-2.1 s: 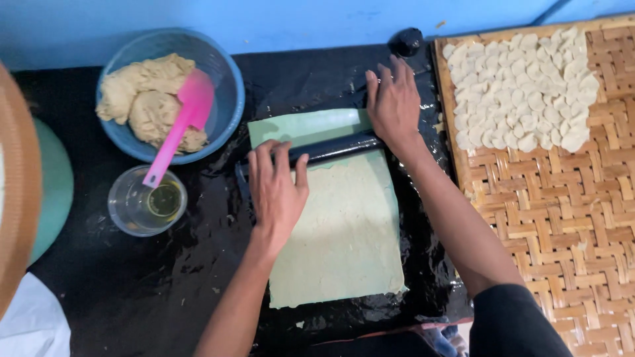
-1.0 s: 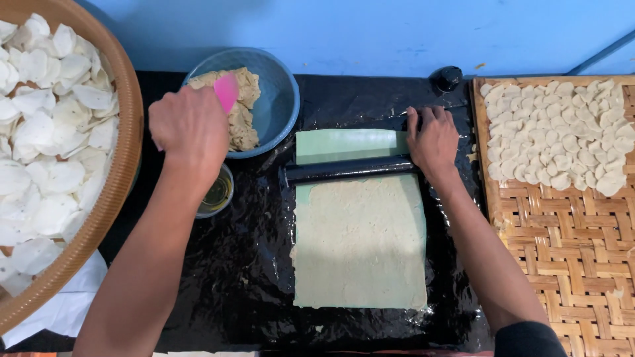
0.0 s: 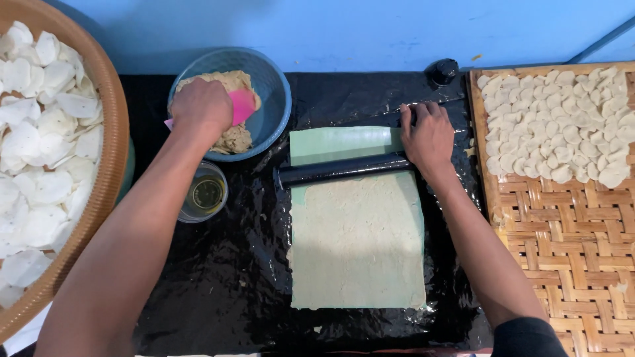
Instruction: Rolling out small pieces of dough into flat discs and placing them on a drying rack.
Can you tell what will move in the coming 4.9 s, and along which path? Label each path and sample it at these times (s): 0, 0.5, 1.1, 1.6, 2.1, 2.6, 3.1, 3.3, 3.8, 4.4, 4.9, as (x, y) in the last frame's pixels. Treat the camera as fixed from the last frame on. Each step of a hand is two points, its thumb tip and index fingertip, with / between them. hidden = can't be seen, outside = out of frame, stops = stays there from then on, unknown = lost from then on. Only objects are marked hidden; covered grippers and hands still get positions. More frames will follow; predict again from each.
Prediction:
black rolling pin: (355, 167) (355, 167) (355, 167) (355, 167) (355, 167) (355, 167) (350, 170) (351, 168) (359, 171) (370, 190) (374, 211)
pink spatula: (228, 110) (231, 113) (248, 114) (240, 132) (250, 119) (297, 148) (247, 128) stops
small piece of dough: hidden hidden (276, 106) (276, 106) (278, 89) (342, 116) (385, 177) (380, 183) (374, 186) (371, 183) (368, 181)
left hand: (218, 99)/(215, 102) (226, 113)/(216, 122) (237, 118)/(235, 118) (218, 131)/(217, 135) (236, 123)/(231, 129) (276, 152)/(264, 158) (328, 194)/(329, 167) (332, 186)/(331, 161) (334, 195)/(326, 168) (354, 206)/(358, 176) (350, 252)/(367, 215)
right hand: (404, 106)/(411, 110) (408, 105)/(414, 111) (408, 108)/(411, 113) (407, 110)/(413, 115) (409, 112)/(413, 116) (339, 122)/(340, 102) (384, 183)/(392, 175) (380, 190)/(386, 180) (384, 205)/(383, 194) (395, 175)/(403, 145) (407, 221)/(418, 188)

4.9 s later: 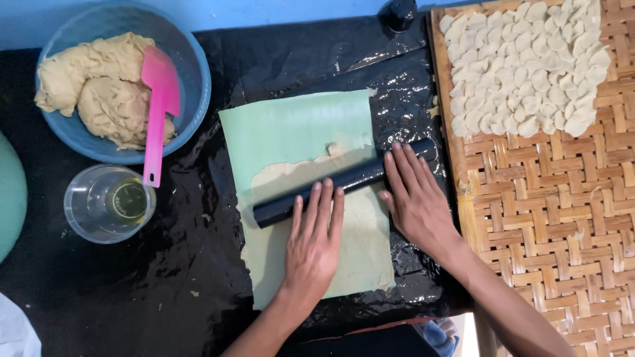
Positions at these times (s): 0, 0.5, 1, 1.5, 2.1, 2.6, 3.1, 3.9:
black rolling pin: (344, 181) (335, 157) (328, 149) (328, 141) (334, 166) (338, 190) (335, 159) (328, 152)
left hand: (323, 229)/(337, 189) (303, 180)/(316, 146) (326, 149)/(295, 114) (319, 165)/(310, 132) (332, 193)/(322, 157) (329, 206)/(316, 172) (333, 131)/(306, 91) (329, 169)/(318, 135)
right hand: (381, 191)/(391, 153) (373, 152)/(374, 123) (357, 125)/(357, 93) (358, 103)/(370, 76) (372, 155)/(388, 116) (377, 195)/(387, 163) (365, 130)/(378, 96) (359, 124)/(372, 89)

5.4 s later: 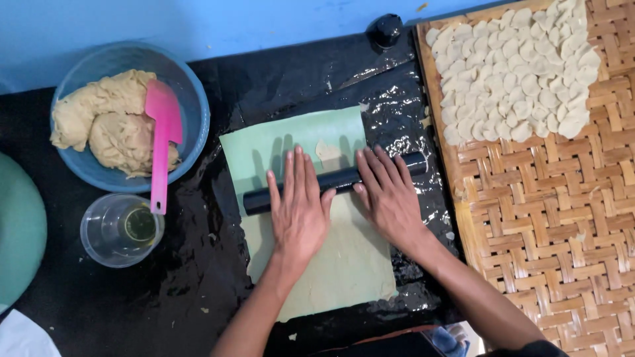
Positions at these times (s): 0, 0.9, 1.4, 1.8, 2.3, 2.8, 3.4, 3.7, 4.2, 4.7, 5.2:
black rolling pin: (335, 182) (335, 134) (325, 132) (319, 149) (325, 173) (320, 147) (329, 186) (331, 210) (329, 186) (320, 158) (319, 179)
pink spatula: (163, 135) (163, 135) (163, 135) (163, 135) (163, 135) (163, 135) (163, 135) (163, 135) (163, 135) (143, 104) (105, 93)
left hand: (331, 190)/(305, 155) (331, 129)/(313, 109) (320, 136)/(306, 100) (328, 171)/(306, 130) (323, 169)/(317, 143) (318, 120)/(289, 82) (319, 196)/(307, 158) (312, 208)/(307, 179) (327, 159)/(296, 121) (172, 110)/(135, 99) (108, 116)/(99, 102)
right hand: (357, 185)/(362, 151) (355, 41)/(363, 39) (339, 70)/(349, 66) (345, 126)/(363, 85) (362, 144)/(370, 123) (341, 105)/(353, 67) (358, 191)/(369, 153) (363, 214)/(376, 179) (349, 155)/(365, 114) (341, 99)/(350, 64) (332, 93)/(338, 60)

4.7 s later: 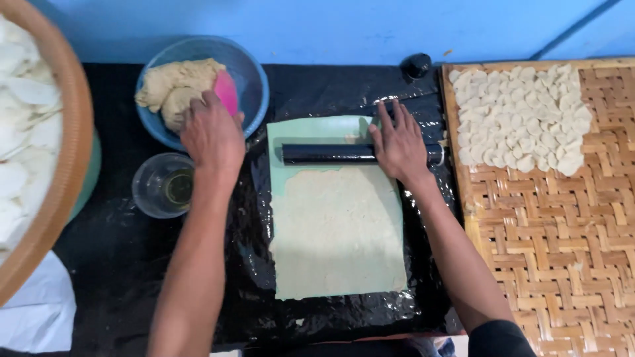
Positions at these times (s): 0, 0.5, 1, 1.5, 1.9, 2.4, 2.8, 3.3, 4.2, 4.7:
pink spatula: (224, 97) (200, 84) (209, 78) (212, 87) (203, 85) (217, 84) (220, 80) (209, 81) (217, 96) (233, 108)
small lump of dough: hidden hidden hidden hidden hidden (230, 74) (230, 74) (230, 74) (255, 98) (257, 91)
left hand: (237, 111)/(211, 97) (188, 106)/(183, 95) (210, 103)/(203, 93) (203, 97)/(193, 95) (209, 101)/(203, 100) (222, 108)/(212, 85) (217, 107)/(214, 107) (213, 104)/(211, 108) (213, 115)/(209, 128) (226, 119)/(220, 121)
right hand: (373, 126)/(383, 102) (367, 119)/(376, 95) (255, 133)/(247, 111) (253, 136)/(246, 114) (251, 134)/(247, 114) (252, 135)/(249, 118) (250, 135)/(248, 117) (250, 133)/(247, 115) (260, 104)/(262, 76) (263, 105)/(260, 81)

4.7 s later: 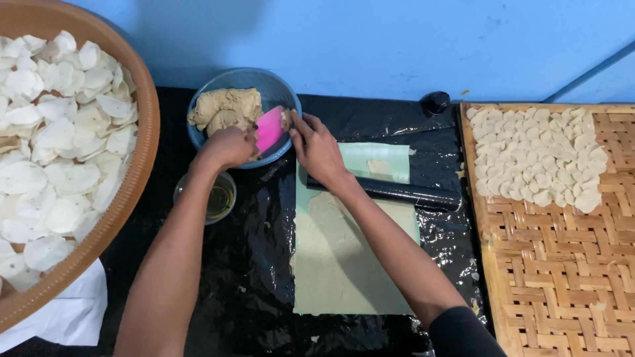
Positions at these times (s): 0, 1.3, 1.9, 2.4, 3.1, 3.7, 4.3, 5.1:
black rolling pin: (384, 190) (380, 197) (384, 145) (389, 155) (389, 165) (380, 200) (373, 213) (376, 199)
pink spatula: (264, 133) (251, 147) stops
small lump of dough: (287, 119) (448, 184) (425, 205) (402, 207) (400, 219) (403, 218) (402, 220) (400, 223)
left hand: (256, 143)/(250, 144) (361, 203)/(363, 181) (353, 170)/(351, 144) (355, 180)/(354, 149) (353, 191)/(352, 160) (379, 222)/(371, 190) (377, 228)/(378, 194) (384, 215)/(382, 186)
right hand: (293, 131)/(292, 111) (456, 187)/(457, 175) (435, 213)/(436, 202) (412, 213)/(407, 202) (403, 228)/(405, 213) (413, 230)/(416, 215) (419, 214)/(429, 186) (434, 166)/(435, 158)

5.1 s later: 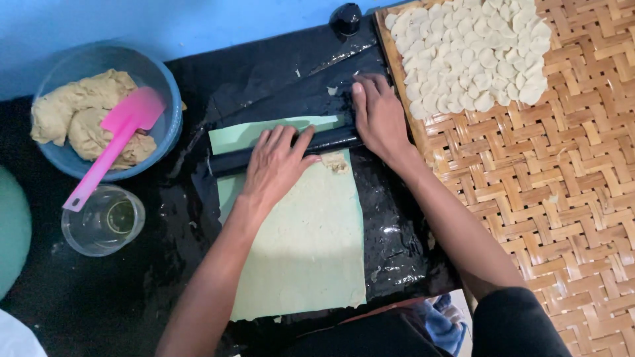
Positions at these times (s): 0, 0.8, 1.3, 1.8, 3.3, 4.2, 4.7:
black rolling pin: (302, 147) (303, 158) (295, 148) (301, 161) (294, 156) (291, 138) (291, 162)
left hand: (317, 161)/(307, 128) (323, 151)/(305, 116) (316, 163)/(308, 130) (322, 168)/(315, 135) (310, 115)/(283, 83) (303, 152)/(299, 117) (304, 198)/(300, 160)
right hand: (358, 86)/(359, 75) (347, 120)/(353, 92) (337, 119)/(333, 96) (344, 125)/(345, 103) (330, 102)/(336, 71) (338, 122)/(345, 91) (347, 177)/(356, 137)

